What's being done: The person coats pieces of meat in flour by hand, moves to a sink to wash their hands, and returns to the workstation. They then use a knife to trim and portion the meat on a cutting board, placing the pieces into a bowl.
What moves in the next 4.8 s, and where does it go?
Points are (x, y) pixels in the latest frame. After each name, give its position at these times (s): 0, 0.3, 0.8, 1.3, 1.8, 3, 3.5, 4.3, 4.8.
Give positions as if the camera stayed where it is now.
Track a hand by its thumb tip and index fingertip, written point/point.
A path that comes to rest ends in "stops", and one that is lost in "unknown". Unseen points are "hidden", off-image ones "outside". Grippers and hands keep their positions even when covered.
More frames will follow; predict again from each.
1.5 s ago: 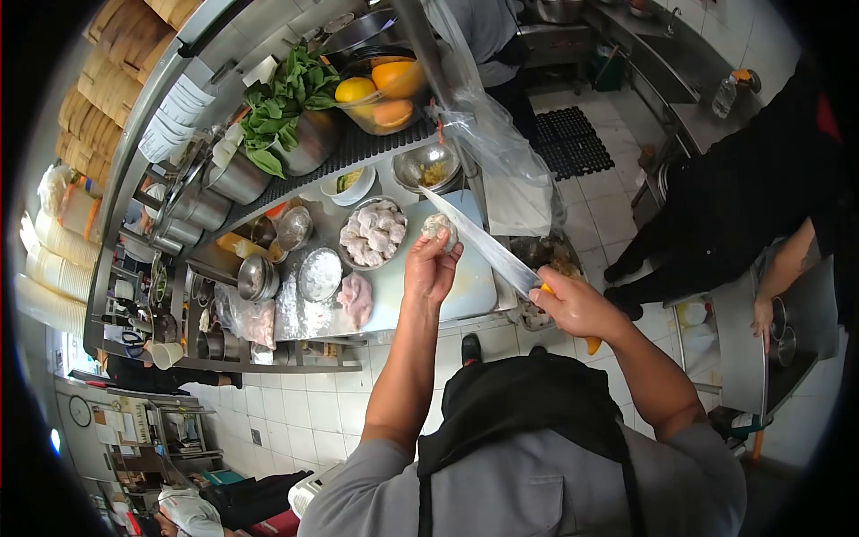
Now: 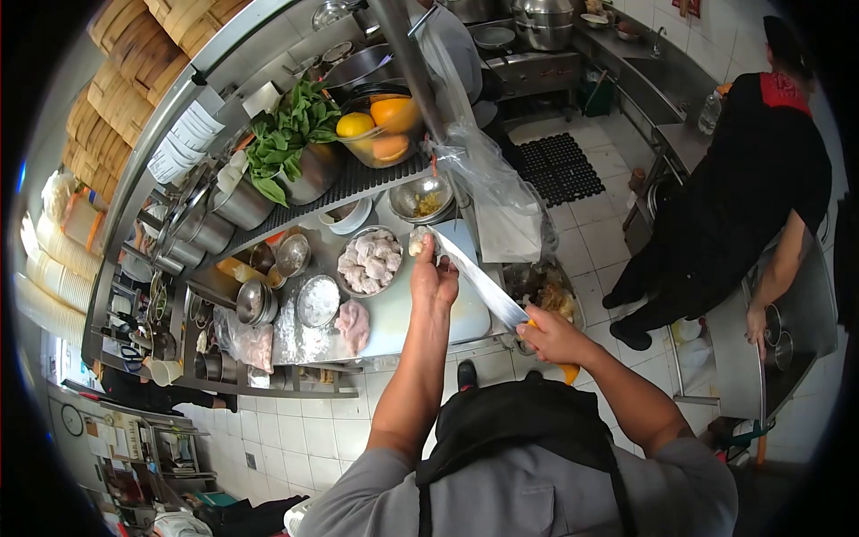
chef's knife with orange handle: (503, 307) (520, 319) (515, 308) (489, 296) (457, 292) stops
small piece of floured meat: (421, 243) (411, 245) (428, 274) (409, 305) (426, 304) (465, 303) (475, 308) (471, 266) (506, 241)
left hand: (424, 235)/(429, 236) (415, 239)/(419, 236) (422, 276)/(434, 273) (407, 317)/(421, 317) (422, 314)/(434, 313) (465, 313)/(469, 309) (468, 318)/(479, 312) (469, 267)/(475, 263) (510, 247)/(513, 244)
right hand: (519, 329)/(530, 332) (543, 337)/(552, 336) (542, 337)/(553, 334) (509, 323)/(505, 306) (459, 298)/(458, 285) (483, 305)/(485, 301) (494, 309)/(497, 307) (518, 304)/(517, 309) (541, 275)/(543, 269)

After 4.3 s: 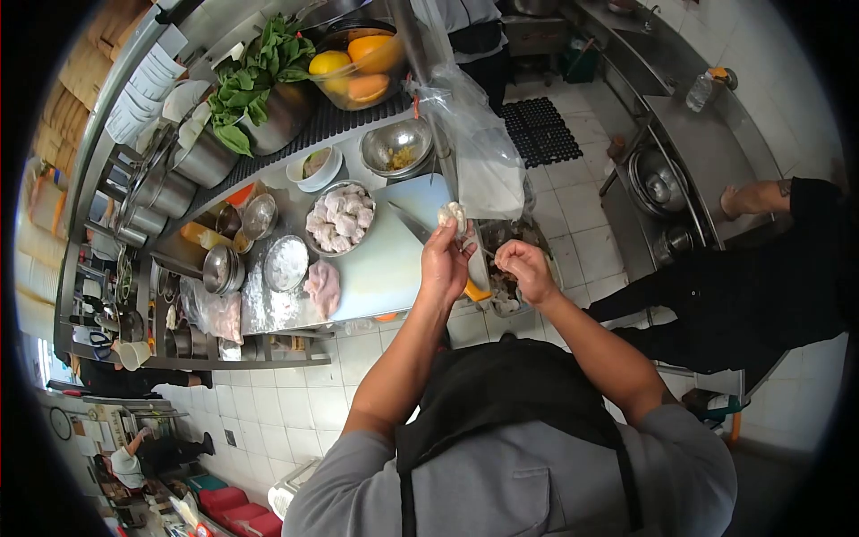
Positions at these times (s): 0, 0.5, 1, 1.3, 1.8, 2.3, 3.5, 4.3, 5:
chef's knife with orange handle: (432, 244) (432, 244) (432, 244) (432, 244) (432, 244) (432, 244) (296, 250) (252, 235) (253, 245)
small piece of floured meat: (452, 219) (493, 192) (514, 191) (488, 193) (370, 287) (345, 272) (238, 219) hidden hidden
left hand: (450, 220)/(457, 216) (496, 198)/(500, 196) (515, 196)/(518, 193) (492, 198)/(494, 196) (374, 292)/(376, 282) (347, 277)/(353, 274) (240, 222)/(241, 214) (246, 213)/(245, 208) (248, 212)/(247, 204)
right hand: (503, 261)/(502, 266) (529, 231)/(530, 225) (528, 222)/(530, 222) (531, 243)/(533, 241) (534, 250)/(529, 241) (531, 246)/(531, 241) (303, 269)/(315, 262) (248, 240)/(258, 237) (250, 247)/(259, 245)

